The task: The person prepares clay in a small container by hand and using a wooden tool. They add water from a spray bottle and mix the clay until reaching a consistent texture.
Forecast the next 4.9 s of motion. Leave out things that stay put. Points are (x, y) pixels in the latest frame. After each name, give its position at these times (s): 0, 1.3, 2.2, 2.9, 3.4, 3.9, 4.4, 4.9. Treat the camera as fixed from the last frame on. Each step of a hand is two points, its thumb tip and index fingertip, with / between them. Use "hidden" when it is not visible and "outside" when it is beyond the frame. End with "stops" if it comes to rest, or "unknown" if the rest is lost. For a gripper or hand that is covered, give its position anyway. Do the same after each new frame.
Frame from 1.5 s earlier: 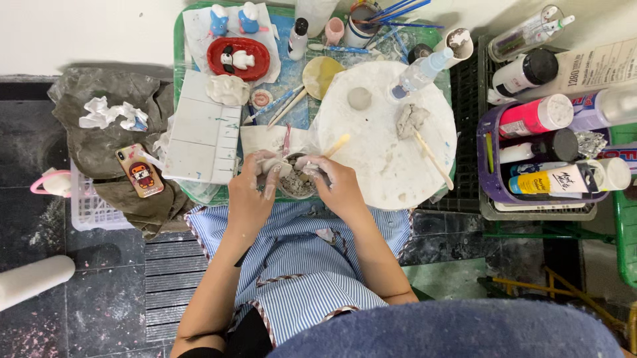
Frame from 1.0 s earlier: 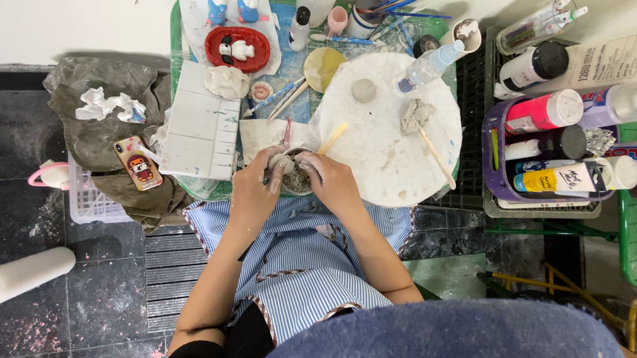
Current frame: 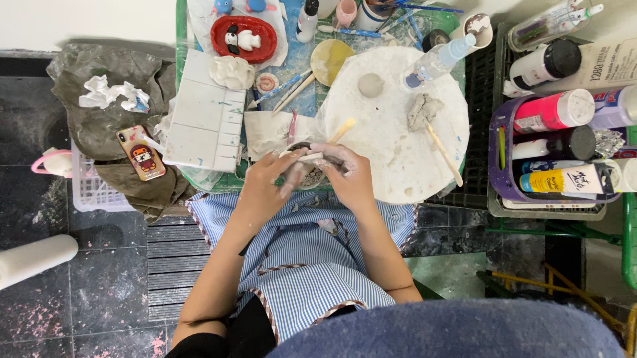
flat piece of grey clay: (307, 159) (304, 167) (303, 162) (307, 165) (303, 165) (279, 161) (287, 163) (300, 166)
left hand: (298, 172)/(303, 150) (301, 178)/(303, 159) (297, 167)/(296, 154) (305, 173)/(300, 162) (297, 174)/(295, 159) (284, 165)/(284, 151) (293, 165)/(290, 156) (300, 177)/(300, 155)
right hand: (322, 163)/(317, 148) (317, 171)/(314, 161) (312, 165)/(309, 155) (321, 164)/(317, 155) (320, 175)/(315, 155) (316, 175)/(311, 157) (308, 176)/(306, 167) (315, 171)/(307, 161)

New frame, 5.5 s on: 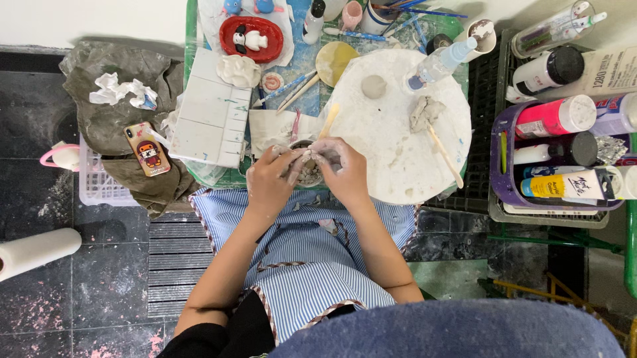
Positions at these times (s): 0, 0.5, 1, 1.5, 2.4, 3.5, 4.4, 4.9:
flat piece of grey clay: (307, 155) (293, 151) (307, 155) (299, 155) (287, 156) (288, 155) (301, 155) (305, 156)
left hand: (303, 161)/(301, 150) (286, 149)/(299, 139) (301, 163)/(304, 144) (294, 162)/(293, 145) (289, 157)/(292, 138) (286, 161)/(293, 136) (295, 164)/(294, 148) (299, 164)/(296, 151)
right hand: (318, 157)/(317, 145) (300, 186)/(308, 165) (322, 157)/(318, 149) (318, 158)/(314, 146) (315, 163)/(314, 147) (316, 164)/(313, 146) (311, 165)/(311, 147) (317, 159)/(312, 148)

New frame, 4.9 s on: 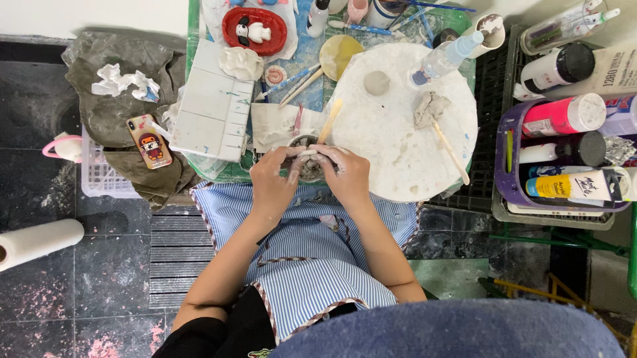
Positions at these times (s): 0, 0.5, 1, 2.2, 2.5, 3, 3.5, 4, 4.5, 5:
flat piece of grey clay: (308, 153) (294, 150) (290, 149) (308, 151) (308, 151) (300, 148) (310, 150) hidden hidden hidden
left hand: (302, 160)/(299, 148) (290, 155)/(288, 141) (289, 155)/(286, 142) (303, 159)/(306, 146) (302, 160)/(301, 150) (296, 152)/(293, 141) (301, 158)/(301, 147) (283, 178)/(283, 169) (295, 201)/(302, 197) (301, 210)/(303, 205)
right hand: (320, 156)/(315, 145) (317, 159)/(314, 145) (314, 161)/(310, 149) (318, 157)/(314, 143) (322, 159)/(316, 147) (317, 154)/(315, 142) (319, 153)/(318, 144) (334, 155)/(329, 146) (350, 145)/(342, 144) (354, 148)/(351, 138)

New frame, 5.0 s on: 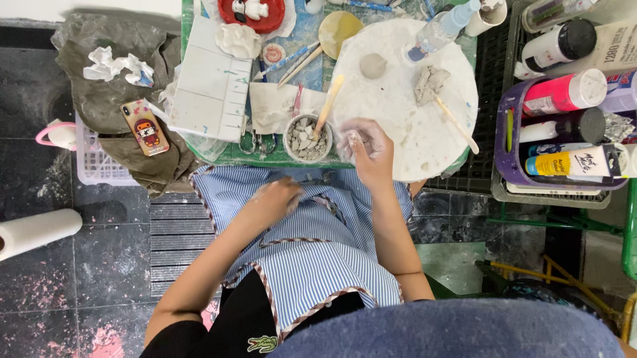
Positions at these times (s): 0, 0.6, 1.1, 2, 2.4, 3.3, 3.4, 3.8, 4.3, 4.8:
small round container of clay bits: (308, 139) (308, 139) (310, 141) (318, 175) (329, 148) (319, 168) (322, 165) (315, 175) (462, 139) (407, 136)
flat wooden stirring stick: (328, 106) (328, 117) (337, 140) hidden hidden hidden hidden (348, 164) (544, 161) (566, 218)
left hand: (298, 198)/(300, 193) (325, 171)/(299, 116) (327, 165)/(295, 116) (333, 171)/(300, 120) (335, 147)/(308, 102) (334, 164)/(303, 115) (333, 163)/(301, 114) (330, 169)/(295, 118) (427, 154)/(421, 84) (387, 149)/(355, 86)
right hand: (351, 133)/(347, 123) (344, 102)/(339, 120) (353, 133)/(344, 145) (348, 115)/(330, 128) (328, 102)/(320, 122) (343, 117)/(334, 141) (354, 118)/(343, 140) (350, 112)/(339, 137) (571, 128)/(512, 150) (429, 155)/(406, 171)

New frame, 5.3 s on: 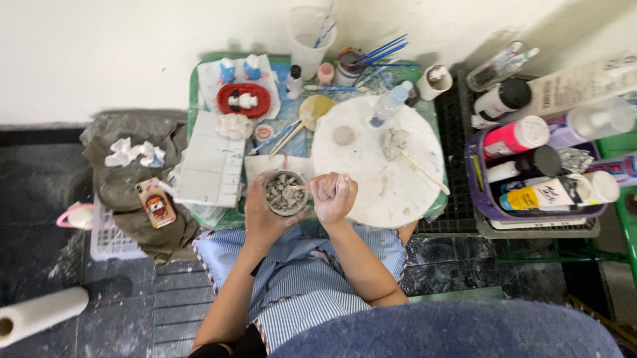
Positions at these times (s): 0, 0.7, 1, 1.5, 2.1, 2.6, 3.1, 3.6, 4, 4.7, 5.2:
small round container of clay bits: (286, 193) (296, 190) (297, 189) (295, 188) (295, 190) (297, 170) (302, 165) stops
flat wooden stirring stick: (305, 188) (295, 188) (297, 187) (332, 187) (332, 187) (332, 187) (332, 187) (316, 163) (311, 162) (303, 161) (307, 155)
round white work board: (377, 161) (377, 161) (377, 161) (377, 161) (373, 150) (377, 150) (384, 147) stops
left hand: (306, 211)/(271, 172) (311, 207)/(284, 168) (315, 209)/(285, 168) (313, 205)/(283, 169) (314, 206)/(285, 171) (313, 190)/(284, 148) (309, 192)/(298, 142) (315, 185)/(285, 136) (315, 181)/(291, 136) (312, 180)/(289, 139) (314, 184)/(296, 142)
right hand: (349, 176)/(336, 196) (316, 173)/(313, 193) (319, 166)/(315, 186) (381, 227)/(399, 226) (424, 181)/(418, 173) (434, 168)/(425, 162) (349, 208)/(355, 191) (341, 136)/(323, 150) (301, 126)/(300, 149) (320, 120)/(315, 146) (328, 131)/(321, 154)

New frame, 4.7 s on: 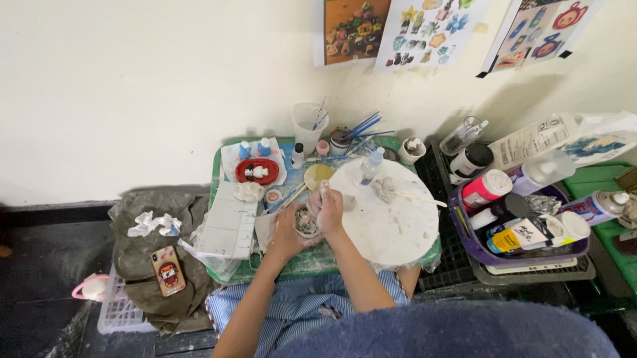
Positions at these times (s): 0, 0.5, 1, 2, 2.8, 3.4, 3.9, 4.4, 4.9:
flat wooden stirring stick: (318, 205) (321, 201) (318, 201) (309, 198) stops
right hand: (327, 185)/(322, 207) (333, 194)/(327, 214) (328, 193)/(325, 213) (319, 196)/(319, 216) (321, 194)/(316, 213) (330, 192)/(321, 204) (323, 197)/(321, 218) (322, 202)/(320, 219) (325, 197)/(324, 217)

